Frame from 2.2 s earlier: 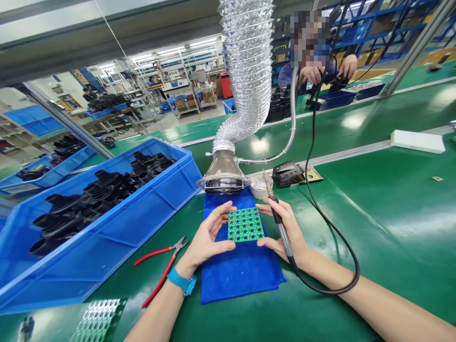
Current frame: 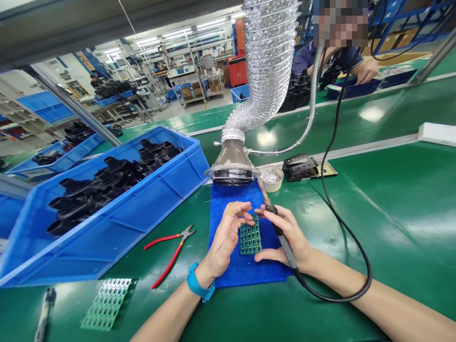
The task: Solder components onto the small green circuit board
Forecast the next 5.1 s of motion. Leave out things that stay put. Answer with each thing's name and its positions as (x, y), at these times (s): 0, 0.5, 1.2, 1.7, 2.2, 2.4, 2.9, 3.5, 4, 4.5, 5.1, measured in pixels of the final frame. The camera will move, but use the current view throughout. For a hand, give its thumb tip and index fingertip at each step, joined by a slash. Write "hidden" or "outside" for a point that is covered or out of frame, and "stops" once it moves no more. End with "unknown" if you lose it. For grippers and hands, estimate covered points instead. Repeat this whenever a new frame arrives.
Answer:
green circuit board panel with tan reverse: (250, 235) (250, 235) (249, 236) (250, 234) (259, 223) (256, 220) (255, 217) (256, 216) (245, 213) (241, 213) (239, 214)
corded soldering iron: (278, 229) (277, 230) (275, 231) (277, 228) (296, 216) (294, 215) (294, 215) (297, 221) (295, 211) (420, 159) (349, 151)
left hand: (232, 231)/(249, 205) (234, 233)/(251, 206) (233, 230)/(250, 205) (229, 221)/(244, 203) (245, 214)/(247, 205) (244, 217)/(242, 200) (248, 225)/(240, 196) (253, 237)/(239, 195) (247, 219)/(236, 193) (238, 211)/(234, 192) (234, 212)/(234, 191)
right hand: (255, 258)/(267, 213) (255, 258)/(265, 214) (255, 258)/(261, 215) (256, 255)/(265, 211) (270, 246)/(286, 208) (269, 241)/(285, 205) (267, 236)/(283, 202) (268, 237)/(282, 201) (265, 223)/(284, 191) (422, 140)/(378, 146) (348, 138)/(330, 153)

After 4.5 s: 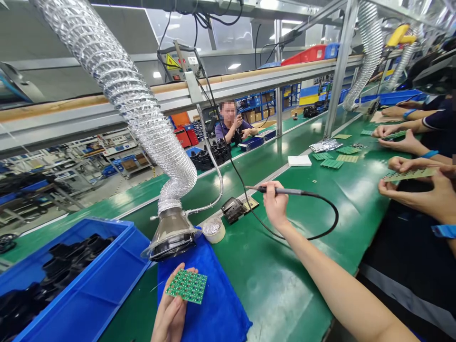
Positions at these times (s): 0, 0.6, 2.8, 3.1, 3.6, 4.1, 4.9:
green circuit board panel with tan reverse: (187, 286) (188, 289) (170, 282) (171, 287) (169, 286) (171, 286) (168, 295)
corded soldering iron: (274, 190) (254, 191) (247, 194) stops
left hand: (179, 287)/(180, 264) (177, 289)/(181, 263) (159, 286)/(172, 263) (160, 288)/(173, 263) (158, 286)/(174, 262) (156, 286)/(178, 264) (154, 290)/(179, 266)
right hand: (267, 182)/(258, 187) (247, 184)/(246, 195) (250, 196)/(248, 199) (251, 198)/(249, 201) (251, 198)/(249, 201) (254, 199)/(252, 201) (252, 200)/(253, 202)

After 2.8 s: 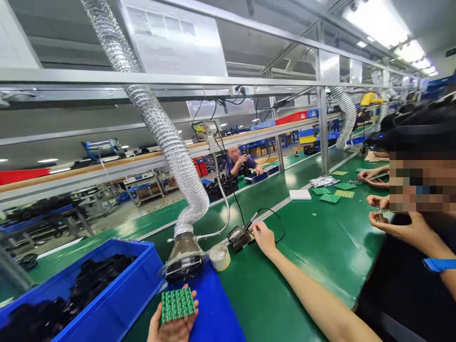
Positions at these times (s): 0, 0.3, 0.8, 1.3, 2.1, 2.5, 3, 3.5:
green circuit board panel with tan reverse: (177, 305) (179, 308) (178, 308) (180, 306) (177, 314) (176, 316) stops

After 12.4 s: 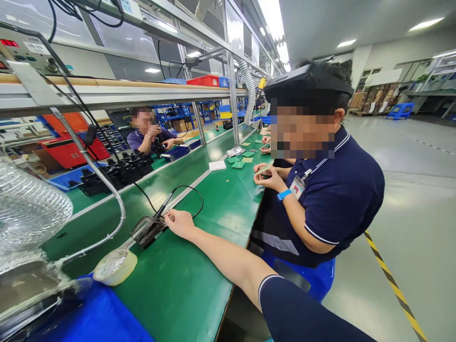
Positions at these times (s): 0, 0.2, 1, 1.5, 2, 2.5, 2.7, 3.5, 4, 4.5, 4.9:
green circuit board panel with tan reverse: hidden hidden hidden (104, 336) (102, 339) (105, 338) (105, 336) outside outside outside outside
right hand: (165, 216)/(164, 219) (165, 216)/(164, 219) (166, 219)/(164, 224) (164, 221)/(167, 225) (165, 221)/(168, 225) (166, 220)/(169, 224) (165, 220)/(169, 224) (131, 258)/(134, 245) outside/(111, 287) outside/(99, 320) outside

